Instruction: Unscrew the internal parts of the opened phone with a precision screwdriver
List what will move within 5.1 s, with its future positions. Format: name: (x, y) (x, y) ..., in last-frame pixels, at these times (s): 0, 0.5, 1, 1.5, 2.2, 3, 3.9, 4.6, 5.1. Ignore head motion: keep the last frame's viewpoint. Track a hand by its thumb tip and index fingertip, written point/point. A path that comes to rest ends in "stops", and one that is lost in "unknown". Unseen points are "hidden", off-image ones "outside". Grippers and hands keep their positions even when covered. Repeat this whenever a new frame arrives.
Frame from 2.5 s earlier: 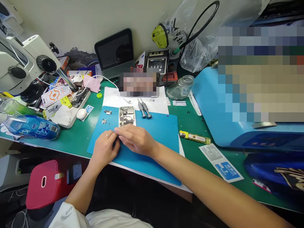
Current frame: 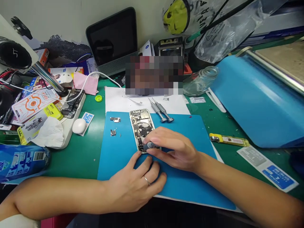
dark gray precision screwdriver: (149, 145) (148, 147) (191, 119) (191, 101) (167, 107) (164, 108) (171, 112) (189, 111) (185, 107)
left hand: (155, 192)/(164, 173) (155, 192)/(165, 174) (155, 195)/(165, 173) (152, 193)/(165, 172) (151, 193)/(165, 173) (150, 192)/(165, 172) (150, 192)/(165, 172) (150, 193)/(165, 172) (161, 207)/(165, 172)
right hand: (149, 150)/(149, 142) (152, 149)/(150, 142) (180, 123)/(215, 104) (189, 103)/(185, 103) (181, 115)/(166, 116) (161, 123)/(157, 120) (176, 116)/(174, 113) (203, 98)/(197, 96) (176, 111)/(181, 97)

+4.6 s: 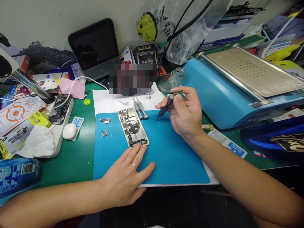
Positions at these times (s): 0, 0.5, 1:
left hand: (144, 186)/(154, 164) (154, 197)/(155, 164) (153, 195)/(154, 164)
right hand: (174, 96)/(170, 94) (156, 108)/(158, 96) (157, 107)/(165, 99)

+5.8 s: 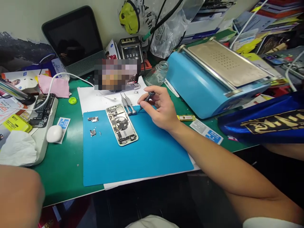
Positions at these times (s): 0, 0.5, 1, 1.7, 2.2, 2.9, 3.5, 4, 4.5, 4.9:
dark gray precision screwdriver: (147, 100) (148, 101) (146, 99) (151, 98) (154, 112) (141, 126) (140, 128) stops
right hand: (142, 103)/(144, 90) (141, 104)/(143, 92) (141, 105)/(142, 89) (144, 102)/(156, 80) (147, 114)/(159, 96) (135, 123)/(138, 112) (133, 125)/(135, 114) stops

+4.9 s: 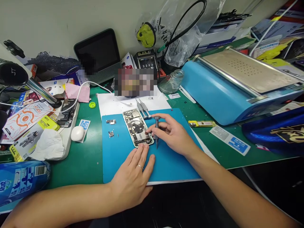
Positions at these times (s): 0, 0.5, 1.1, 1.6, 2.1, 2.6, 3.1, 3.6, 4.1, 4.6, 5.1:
dark gray precision screwdriver: (157, 130) (157, 131) (167, 122) (166, 123) (163, 122) (169, 122) (162, 119) (161, 125) (151, 132) (148, 135) (146, 137)
right hand: (151, 127)/(150, 118) (151, 128)/(150, 118) (161, 124)/(169, 111) (161, 124)/(168, 112) (157, 127)/(162, 111) (162, 127)/(174, 111) (154, 123)/(169, 107) (152, 130)/(163, 116) (145, 137)/(152, 125) (145, 139)/(149, 129) (143, 140)/(150, 132)

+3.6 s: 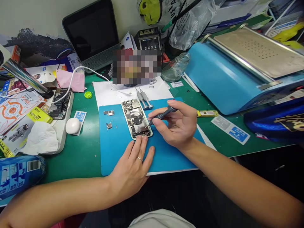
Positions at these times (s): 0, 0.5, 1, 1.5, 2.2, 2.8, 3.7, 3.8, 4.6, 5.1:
dark gray precision screwdriver: (163, 115) (152, 123) (148, 126) stops
right hand: (152, 121)/(168, 103) (145, 128)/(154, 114) (145, 131)/(151, 119) (143, 131)/(152, 122) (142, 131)/(153, 120) (145, 129)/(153, 119) (146, 129)/(149, 122) (145, 130)/(149, 122) (145, 129)/(151, 120) (146, 129)/(151, 121)

